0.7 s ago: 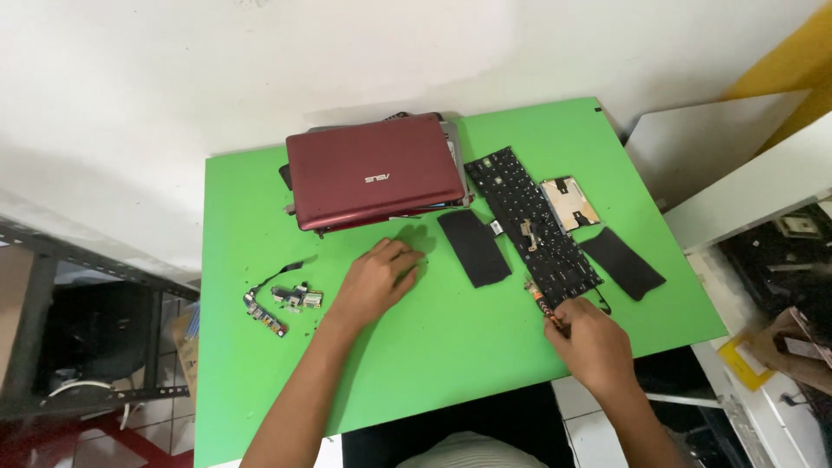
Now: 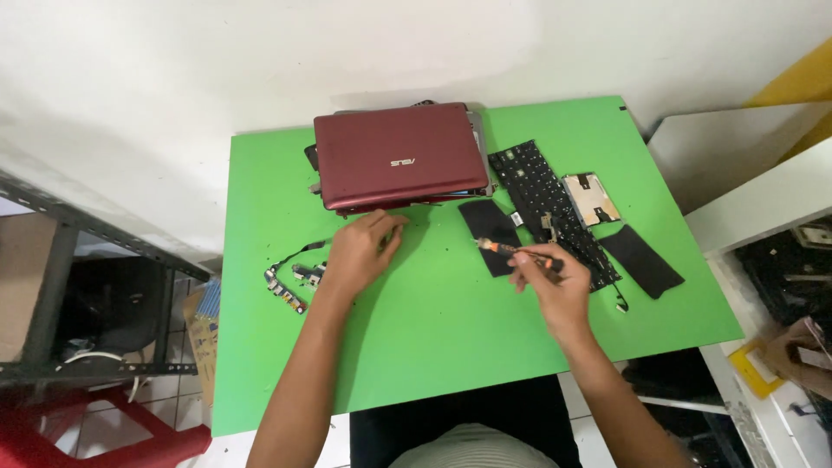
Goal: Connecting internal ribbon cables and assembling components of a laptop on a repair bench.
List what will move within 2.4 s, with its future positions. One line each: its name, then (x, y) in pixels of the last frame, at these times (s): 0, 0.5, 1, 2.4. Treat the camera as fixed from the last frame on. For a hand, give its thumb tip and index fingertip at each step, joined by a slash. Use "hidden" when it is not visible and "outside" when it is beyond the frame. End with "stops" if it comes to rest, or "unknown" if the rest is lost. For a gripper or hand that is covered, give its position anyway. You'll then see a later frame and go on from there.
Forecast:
orange and black screwdriver: (511, 252) (493, 256) (486, 257) (372, 201)
left hand: (400, 232)/(405, 227) (417, 241)/(419, 232) (418, 244)/(420, 233) (377, 208)/(371, 206)
right hand: (520, 260)/(519, 253) (499, 262)/(500, 258) (493, 263)/(496, 258) (486, 258)/(492, 232)

